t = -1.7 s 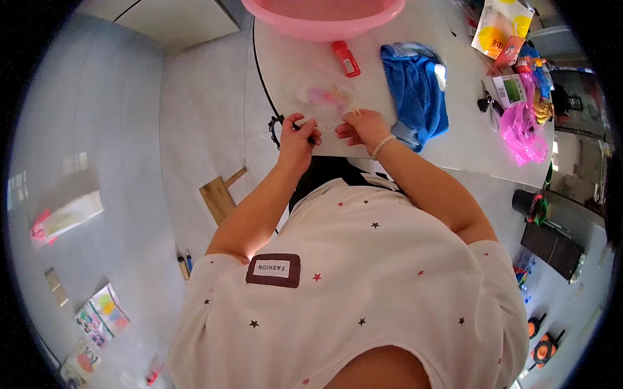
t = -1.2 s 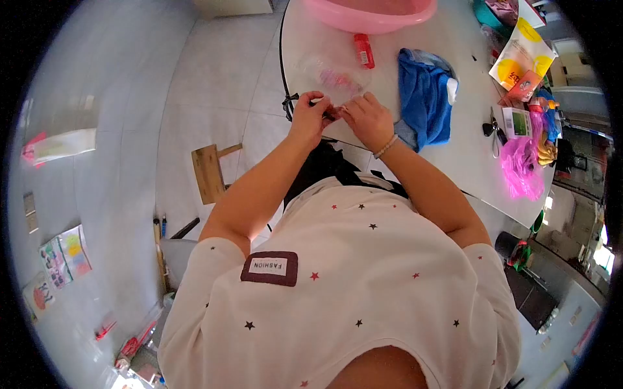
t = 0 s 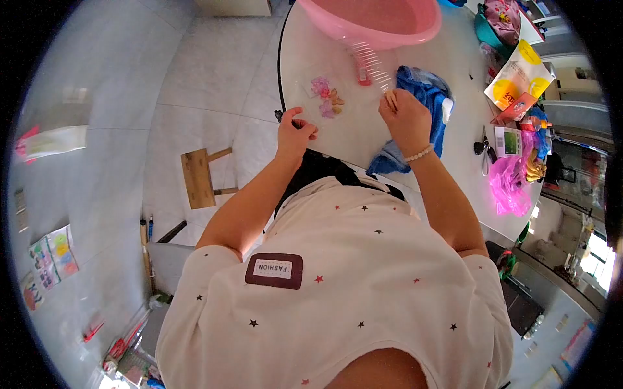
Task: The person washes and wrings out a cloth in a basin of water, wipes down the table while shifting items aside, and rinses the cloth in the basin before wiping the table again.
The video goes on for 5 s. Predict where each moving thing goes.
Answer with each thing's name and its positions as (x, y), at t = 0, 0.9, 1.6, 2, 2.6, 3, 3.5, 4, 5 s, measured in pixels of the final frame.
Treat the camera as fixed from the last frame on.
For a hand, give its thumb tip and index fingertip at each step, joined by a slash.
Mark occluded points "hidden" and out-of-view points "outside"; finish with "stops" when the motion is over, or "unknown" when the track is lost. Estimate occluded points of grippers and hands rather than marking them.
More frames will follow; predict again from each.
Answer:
blue cloth: (428, 107) (428, 107) (428, 107) (428, 111) (437, 107) (451, 72) (470, 63) (473, 99) (472, 149)
black headband: (284, 118) (320, 79) (326, 83) stops
clear plastic comb: (369, 64) (357, 69) (370, 65) stops
bunch of keys with black fobs: (484, 149) (484, 149) (484, 149) (484, 149) (484, 149) (484, 149) (484, 149) (484, 149) (533, 193)
left hand: (314, 125)/(303, 110) (324, 123)/(336, 105) (293, 94)/(276, 75) (288, 78)/(280, 71) (433, 88)/(418, 71) (449, 56)/(444, 38) (477, 67)/(482, 61) (477, 105)/(483, 98) (473, 162)/(484, 154)
right hand: (381, 101)/(390, 101) (352, 90)/(344, 92) (390, 105)/(409, 88) (410, 115)/(420, 101) (425, 133)/(429, 114) (438, 80)/(442, 68) (444, 53)/(456, 51) (443, 99)/(455, 91) (541, 201)/(542, 199)

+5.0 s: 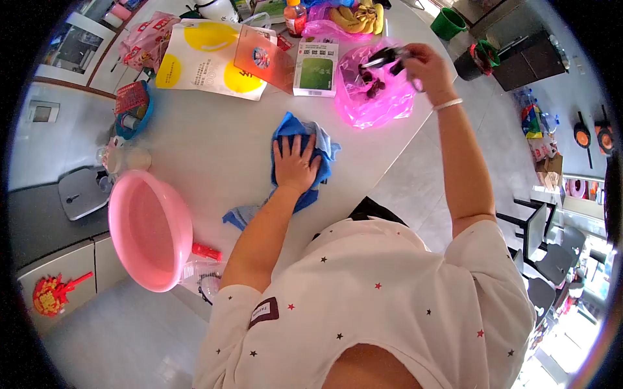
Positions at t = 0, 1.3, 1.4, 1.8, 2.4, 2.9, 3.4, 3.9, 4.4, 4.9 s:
blue cloth: (298, 163) (236, 165) (223, 159) (226, 145) (316, 166) (318, 177) (298, 210) (140, 269) (140, 228) (148, 215)
bunch of keys with black fobs: (388, 60) (420, 48) (420, 48) (420, 48) (420, 48) (420, 48) hidden hidden hidden hidden
left hand: (318, 158)/(313, 136) (250, 185)/(221, 184) (236, 169)/(212, 164) (237, 157)/(219, 145) (325, 184)/(315, 160) (305, 207)/(293, 187) (291, 210)/(293, 201) (128, 267)/(120, 251) (165, 243)/(150, 227) (178, 229)/(166, 216)
right hand: (401, 59)/(401, 49) (219, 158)/(208, 137) (204, 146)/(196, 124) (222, 137)/(223, 110) (328, 149)/(340, 120) (342, 167)/(341, 144) (299, 205)/(299, 199) (126, 248)/(125, 237) (172, 231)/(164, 229) (178, 226)/(169, 222)

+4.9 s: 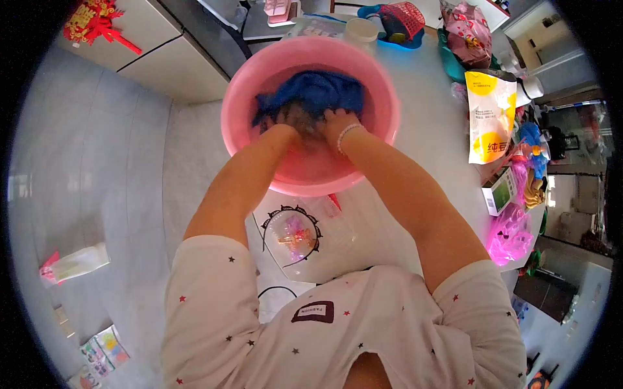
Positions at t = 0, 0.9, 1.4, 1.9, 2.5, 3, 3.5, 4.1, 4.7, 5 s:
blue cloth: (311, 97) (312, 119) (313, 117) (305, 44) (315, 104) (300, 112) (301, 53) (314, 105) (314, 112) (317, 122)
left hand: (310, 140)/(308, 116) (311, 110)/(305, 88) (275, 107)/(276, 102) (238, 6)/outside (291, 137)/(294, 128) (293, 82)/(290, 70) (318, 80)/(290, 46) (314, 82)/(295, 76) (331, 104)/(346, 104) (330, 125)/(329, 123)
right hand: (328, 145)/(318, 128) (326, 119)/(325, 97) (341, 59)/(336, 57) outside (333, 140)/(325, 125) (321, 88)/(303, 76) outside (328, 86)/(313, 87) (292, 153)/(286, 149) (296, 149)/(291, 144)

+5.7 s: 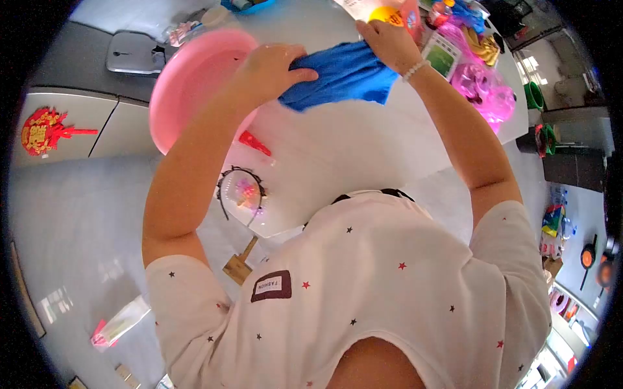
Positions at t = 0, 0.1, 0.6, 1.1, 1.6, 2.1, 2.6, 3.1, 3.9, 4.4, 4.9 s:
blue cloth: (341, 76) (361, 91) (429, 110) (416, 132) (434, 105) (376, 145) (334, 99) (311, 35) (343, 60) (421, 146) (445, 140)
left hand: (316, 77)/(302, 64) (330, 85)/(316, 75) (337, 74)/(331, 51) (360, 130)/(365, 137) (350, 104)/(316, 95) (367, 160)/(345, 142) (324, 104)/(304, 92) (305, 30)/(291, 22) (337, 57)/(328, 42) (411, 144)/(407, 122) (436, 117)/(431, 95)
right hand: (354, 27)/(365, 25) (374, 47)/(388, 43) (460, 104)/(451, 90) (438, 99)/(426, 82) (474, 85)/(471, 73) (391, 154)/(386, 125) (343, 111)/(339, 86) (315, 34)/(319, 19) (343, 63)/(346, 46) (420, 145)/(421, 129) (498, 111)/(521, 118)

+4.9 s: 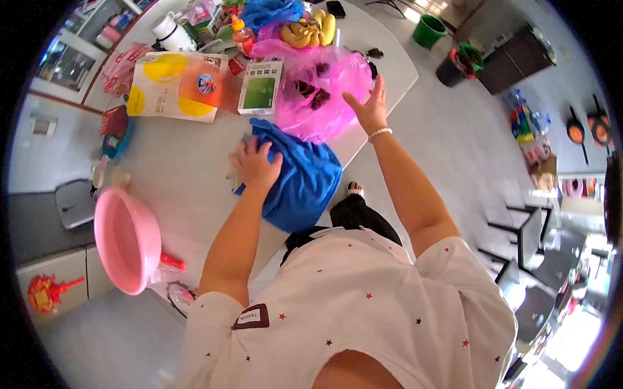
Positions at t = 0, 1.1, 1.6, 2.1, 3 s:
blue cloth: (292, 177) (282, 159) (286, 150) (339, 113) (354, 102)
bunch of keys with black fobs: (373, 60) (373, 60) (373, 60) (371, 52) (292, 122)
pink plastic bag with dark contents: (321, 93) (178, 154) stops
left hand: (281, 155)/(265, 137) (144, 169)/(135, 167) (290, 141)/(260, 142) (362, 96)/(340, 96) (286, 129)/(278, 134)
right hand: (342, 95)/(380, 76) (225, 102)/(218, 89) (315, 33)/(318, 16) (372, 55)/(358, 49) (349, 62)/(335, 61)

